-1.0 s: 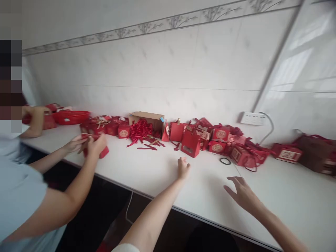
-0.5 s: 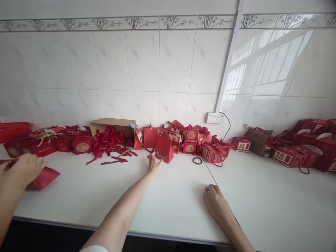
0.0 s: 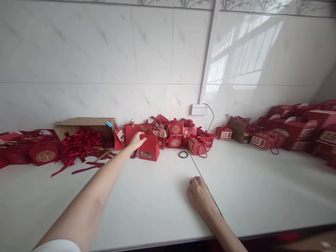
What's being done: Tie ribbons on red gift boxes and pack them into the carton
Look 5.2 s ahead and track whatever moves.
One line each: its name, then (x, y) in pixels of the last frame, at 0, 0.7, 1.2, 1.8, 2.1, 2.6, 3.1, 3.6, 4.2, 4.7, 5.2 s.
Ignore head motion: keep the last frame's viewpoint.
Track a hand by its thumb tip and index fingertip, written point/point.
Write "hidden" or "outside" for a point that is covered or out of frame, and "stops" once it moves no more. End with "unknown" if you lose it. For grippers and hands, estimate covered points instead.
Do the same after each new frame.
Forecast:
red gift box with clear window and red loop: (149, 148) (187, 187) (195, 188) (196, 189) (194, 190) (194, 191) (195, 189) (197, 188) (194, 193) (197, 200) (195, 199)
left hand: (145, 139)/(144, 134) (184, 171)/(180, 175) (191, 173)/(189, 177) (196, 167)/(200, 168) (195, 171)/(201, 168) (196, 171)/(201, 167) (195, 171)/(199, 166) (194, 171)/(199, 167) (196, 172)/(202, 167) (201, 177)/(206, 167) (200, 177)/(206, 170)
right hand: (190, 186)/(188, 185) (215, 174)/(210, 168) (201, 173)/(201, 173) (203, 175)/(201, 172) (202, 174)/(200, 172) (203, 172)/(200, 171) (203, 171)/(201, 173) (203, 171)/(203, 177) (204, 171)/(204, 178) unknown

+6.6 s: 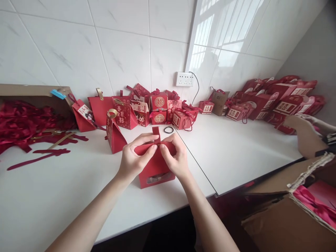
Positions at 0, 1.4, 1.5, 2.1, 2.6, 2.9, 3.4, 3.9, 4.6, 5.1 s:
red gift box with clear window and red loop: (156, 165) (157, 165) (157, 165) (157, 165) (157, 165) (156, 166) (157, 166) (157, 167) (227, 238) outside
left hand: (157, 144)/(159, 137) (155, 144)/(157, 136) (155, 144)/(157, 136) (155, 144)/(158, 136) (155, 144)/(158, 137) (155, 144)/(158, 136) (155, 143)/(160, 137) (148, 154)/(145, 133) outside/(227, 239) outside/(199, 211)
right hand: (164, 143)/(164, 148) (164, 143)/(165, 148) (165, 142)/(165, 148) (164, 143)/(165, 148) (164, 143)/(164, 148) (163, 142)/(164, 148) (164, 142)/(165, 150) (169, 153)/(171, 133) (223, 214)/(211, 202) unknown

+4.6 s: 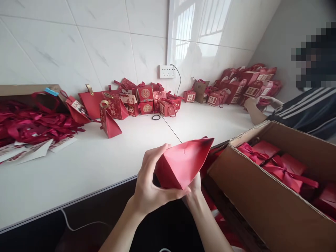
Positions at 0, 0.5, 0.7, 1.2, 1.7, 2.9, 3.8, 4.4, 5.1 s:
red gift box with clear window and red loop: (181, 165) (187, 172) (181, 174) (195, 195) (188, 195) (189, 179) (185, 186) stops
left hand: (189, 190)/(166, 145) (160, 160)/(160, 145) (150, 164)/(155, 154) (168, 221)/(172, 171) (161, 175)/(156, 142) (156, 135)/(162, 136) (180, 150)/(190, 146) (182, 151)/(192, 148) (180, 153)/(184, 131)

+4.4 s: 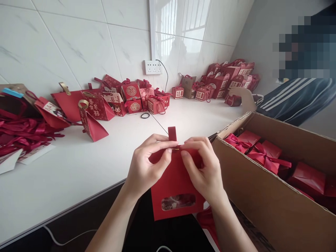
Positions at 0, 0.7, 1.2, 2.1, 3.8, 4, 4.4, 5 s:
red gift box with clear window and red loop: (176, 183) (175, 186) (177, 186) (177, 185) (216, 162) (211, 184) (212, 183) (232, 186)
left hand: (171, 149)/(180, 144) (169, 151)/(172, 128) (172, 150)/(182, 137) (171, 147)/(177, 137) (193, 189)/(181, 158) (192, 182)/(197, 178) (196, 185)/(192, 180) (193, 188)/(193, 160)
right hand: (185, 151)/(181, 148) (180, 149)/(177, 151) (183, 147)/(178, 151) (188, 151)/(183, 142) (246, 162)/(244, 151) (248, 171)/(239, 152) (247, 169)/(239, 153) (267, 186)/(267, 161)

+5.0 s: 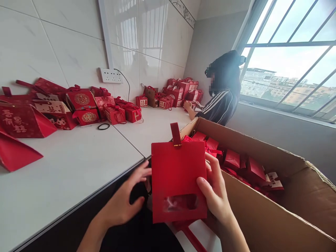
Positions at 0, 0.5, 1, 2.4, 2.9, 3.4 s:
red gift box with clear window and red loop: (178, 182) (160, 194) (160, 199) (174, 171) (177, 159) (172, 171)
left hand: (150, 195)/(152, 167) (157, 153)/(163, 149) (154, 160)/(163, 148) (146, 166)/(147, 141) (183, 181)/(170, 156) (184, 206)/(144, 153)
right hand: (198, 174)/(198, 155) (176, 177)/(178, 153) (169, 170)/(159, 164) (196, 151)/(198, 140) (183, 155)/(179, 163) (193, 158)/(186, 145)

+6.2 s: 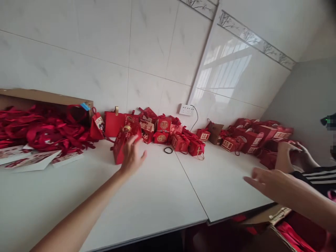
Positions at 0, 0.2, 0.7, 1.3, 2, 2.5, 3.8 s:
red gift box with gold characters and gold loop: (123, 145) (122, 146) (148, 162) (158, 161) (149, 164) (149, 164) (150, 168)
left hand: (145, 151)/(143, 141) (129, 147)/(121, 137) (144, 158)/(144, 155) (161, 167)/(162, 157) (150, 149)/(149, 151) (151, 151)/(151, 152) (150, 152)/(157, 146)

